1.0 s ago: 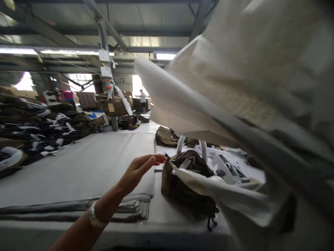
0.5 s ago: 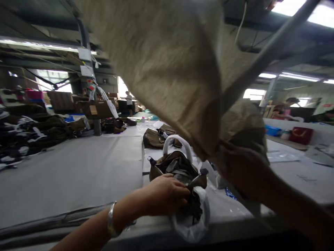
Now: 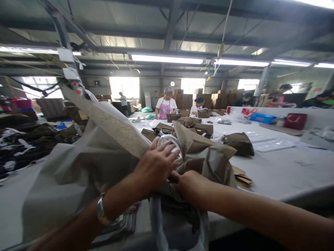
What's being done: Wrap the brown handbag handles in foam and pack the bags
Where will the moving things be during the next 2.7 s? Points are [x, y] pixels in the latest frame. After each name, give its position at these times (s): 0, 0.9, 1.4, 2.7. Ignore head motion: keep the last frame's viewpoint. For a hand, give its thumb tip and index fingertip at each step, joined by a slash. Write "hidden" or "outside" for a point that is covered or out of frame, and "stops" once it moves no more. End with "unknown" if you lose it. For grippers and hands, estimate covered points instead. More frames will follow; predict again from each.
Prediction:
brown handbag with foam-wrapped handles: [177, 213] hidden hidden [182, 187]
large sheet of grey stuffing paper: [130, 157] [170, 169] [171, 167] [167, 179]
right hand: [179, 189]/[168, 184] [189, 189]/[167, 175] [189, 186]/[168, 174] [203, 163]/[193, 162]

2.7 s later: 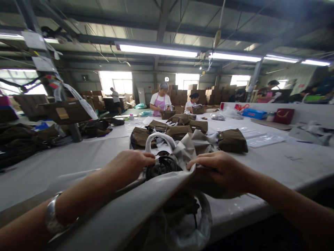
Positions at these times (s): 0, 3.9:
brown handbag with foam-wrapped handles: [175, 199] [146, 197]
large sheet of grey stuffing paper: [157, 192] [178, 165]
left hand: [150, 168]/[162, 169] [165, 197]/[168, 190]

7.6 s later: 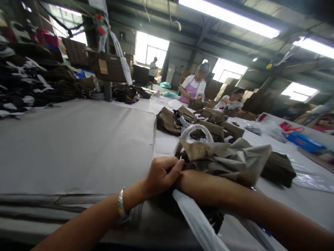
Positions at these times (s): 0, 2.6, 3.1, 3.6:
brown handbag with foam-wrapped handles: [193, 195] [225, 199] [206, 204] [209, 205]

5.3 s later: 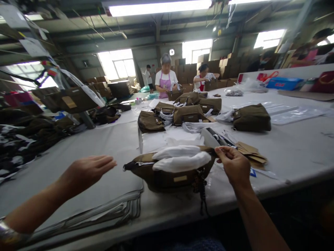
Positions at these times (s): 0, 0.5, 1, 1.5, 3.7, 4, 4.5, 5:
brown handbag with foam-wrapped handles: [172, 173] [174, 175] [165, 187] [159, 193] [166, 166] [164, 165] [155, 183] [147, 189]
white serrated plastic tie strip: hidden hidden hidden hidden hidden [210, 152] [163, 155] [161, 155]
left hand: [103, 164]/[108, 166] [150, 180]/[151, 164] [160, 145]/[162, 131] [154, 150]/[161, 166] [153, 132]/[150, 148] [153, 132]/[152, 145] [153, 142]/[146, 132] [152, 136]/[155, 142]
right hand: [216, 147]/[218, 148] [210, 147]/[212, 147] [187, 155]/[186, 145] [191, 146]/[185, 143] unknown

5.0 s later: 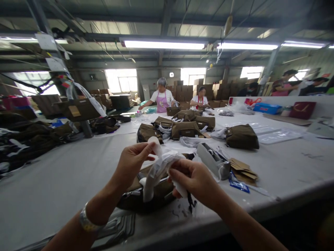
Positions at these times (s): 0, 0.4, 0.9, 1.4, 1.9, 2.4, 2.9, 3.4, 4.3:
brown handbag with foam-wrapped handles: [151, 192] [152, 193] [155, 195] [154, 194] [154, 193] [152, 189] [164, 191] [170, 183] [161, 182]
white serrated plastic tie strip: [164, 162] [167, 154] [164, 150] [162, 150] [161, 153] [157, 148] [191, 197] [181, 184] [167, 168]
left hand: [158, 145]/[159, 151] [163, 146]/[163, 142] [162, 149]/[161, 141] [158, 150]/[159, 144] [160, 155]/[163, 148] [156, 136]/[149, 122] [179, 172]/[176, 173] [167, 149]/[165, 140] [193, 214]/[201, 192]
right hand: [168, 170]/[167, 172] [175, 165]/[169, 153] [166, 151]/[166, 164] [164, 150]/[163, 161] [163, 153]/[159, 158] [167, 161]/[159, 161] [189, 174]/[189, 168] [210, 187]/[206, 181] [220, 198]/[217, 196]

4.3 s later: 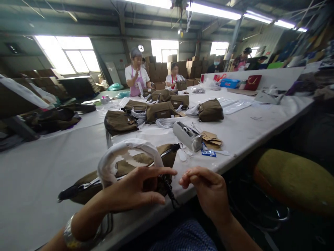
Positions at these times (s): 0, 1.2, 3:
brown handbag with foam-wrapped handles: [125, 178] [126, 173] [129, 168]
white serrated plastic tie strip: [133, 159] [133, 159] [122, 153]
thin white tag fastener: hidden [183, 180] [189, 187]
left hand: [165, 199]/[173, 173] [156, 178]/[155, 170] [149, 151]/[144, 157]
right hand: [190, 176]/[187, 176] [169, 167]/[164, 163] [164, 170]/[162, 169]

